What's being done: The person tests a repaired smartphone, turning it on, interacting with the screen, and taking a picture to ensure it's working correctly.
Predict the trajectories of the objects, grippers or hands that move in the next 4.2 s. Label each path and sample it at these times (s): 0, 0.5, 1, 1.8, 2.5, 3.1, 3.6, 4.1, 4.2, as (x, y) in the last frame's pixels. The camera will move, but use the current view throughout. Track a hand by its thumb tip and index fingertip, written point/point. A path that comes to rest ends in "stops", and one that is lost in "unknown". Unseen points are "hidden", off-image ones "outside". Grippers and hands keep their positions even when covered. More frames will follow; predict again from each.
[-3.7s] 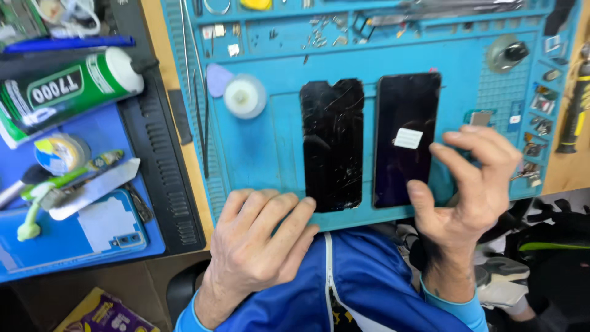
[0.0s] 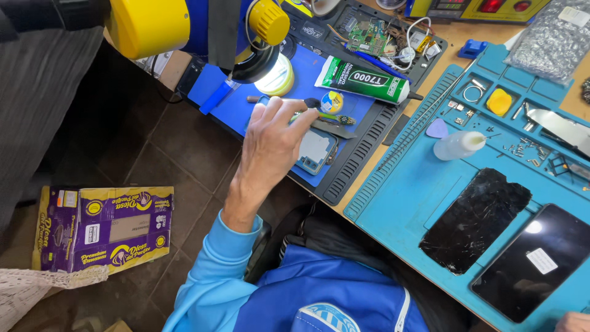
blue phone back cover: (302, 148) (294, 136) (291, 152) (416, 232) (410, 214) (398, 202) (392, 201) (438, 198) (444, 193)
cracked black phone screen: (475, 220) (475, 220) (475, 220) (475, 220) (475, 220) (475, 220) (461, 215) (486, 240) (486, 239)
left hand: (303, 126)/(316, 119) (295, 162)/(300, 151) (282, 171)/(283, 175) (407, 258)/(401, 261) (411, 234)/(407, 241) (393, 237)/(390, 204) (378, 238)/(378, 197) (415, 228)/(414, 208) (428, 229)/(418, 207)

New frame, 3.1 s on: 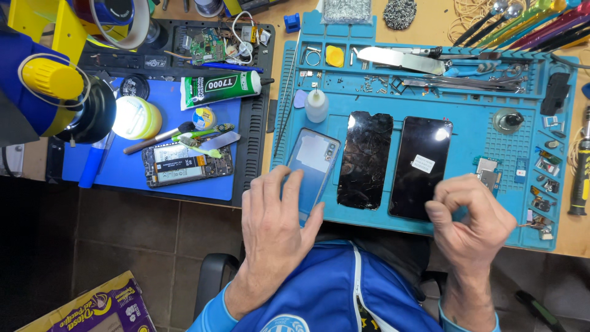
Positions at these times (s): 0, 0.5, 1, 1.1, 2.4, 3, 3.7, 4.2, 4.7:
blue phone back cover: (309, 173) (308, 175) (339, 154) (341, 147) (333, 149) stops
cracked black phone screen: (365, 160) (365, 158) (385, 168) (386, 168) (364, 161) (358, 164) (358, 164) (358, 159) (361, 158)
left hand: (321, 205)/(302, 179) (314, 212)/(292, 178) (334, 188)/(322, 172) (344, 183)/(325, 169) (310, 180)/(308, 186) (292, 179)/(297, 184) (299, 187)/(298, 187) (344, 212)/(333, 191) (341, 211)/(329, 194)
right hand: (429, 203)/(441, 213) (363, 176)/(377, 103) (404, 144)/(399, 105) (399, 142)/(393, 105) (373, 124)/(363, 101) (404, 161)/(401, 148) (483, 227)/(469, 235) (459, 213)/(452, 219) (462, 212)/(453, 219)

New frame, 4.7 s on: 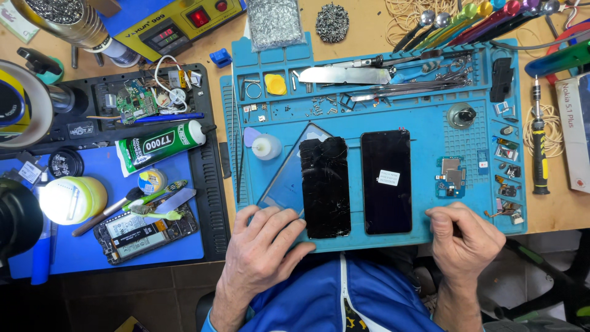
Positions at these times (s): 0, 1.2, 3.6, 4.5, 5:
white plastic squeeze bottle: (265, 147) (297, 80) (379, 15) stops
left hand: (318, 246)/(302, 229) (312, 94)/(303, 75) outside (276, 226)/(273, 222) (276, 221)/(274, 220)

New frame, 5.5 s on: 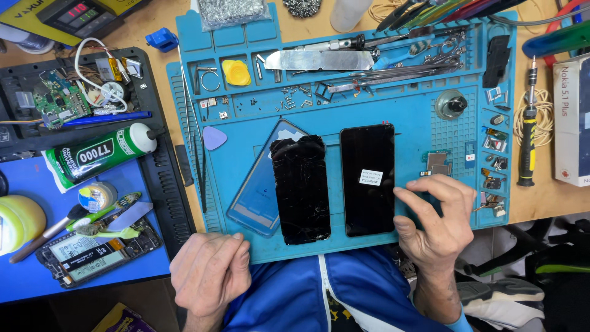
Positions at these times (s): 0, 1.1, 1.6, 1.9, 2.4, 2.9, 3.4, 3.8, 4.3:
small glass bottle with black cap: (451, 104) (451, 104) (458, 105) (504, 72) (514, 48) stops
green and blue handheld device: (558, 42) (558, 42) (558, 42) (558, 42) outside (562, 191) outside outside outside
right hand: (400, 227)/(397, 195) (454, 156)/(467, 136) (464, 114)/(455, 89) (486, 93)/(501, 63) (577, 57)/outside (523, 190)/(588, 193) outside outside outside

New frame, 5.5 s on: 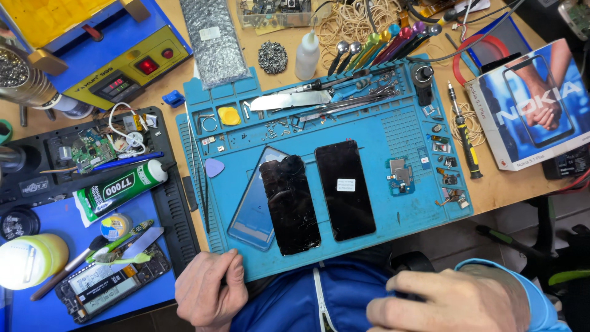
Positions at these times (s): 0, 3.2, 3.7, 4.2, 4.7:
green and blue handheld device: (406, 297) (419, 301) (480, 48) (471, 57) (464, 65)
right hand: outside/(375, 326) outside/(403, 326) (450, 59)/(464, 47) (449, 63)/(464, 49) (481, 97)/(483, 74)

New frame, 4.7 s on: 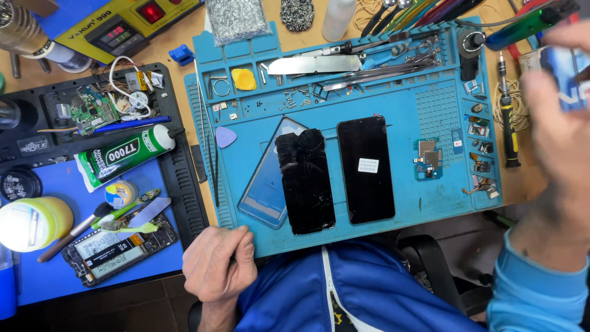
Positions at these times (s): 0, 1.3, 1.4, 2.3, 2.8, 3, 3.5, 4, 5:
right hand: (535, 74)/(544, 46) (397, 215)/(389, 202) (397, 215)/(389, 200) (373, 176)/(382, 162) (392, 201)/(384, 191) (385, 187)/(386, 173) (389, 201)/(382, 184) (403, 197)/(399, 184) (385, 229)/(373, 215)

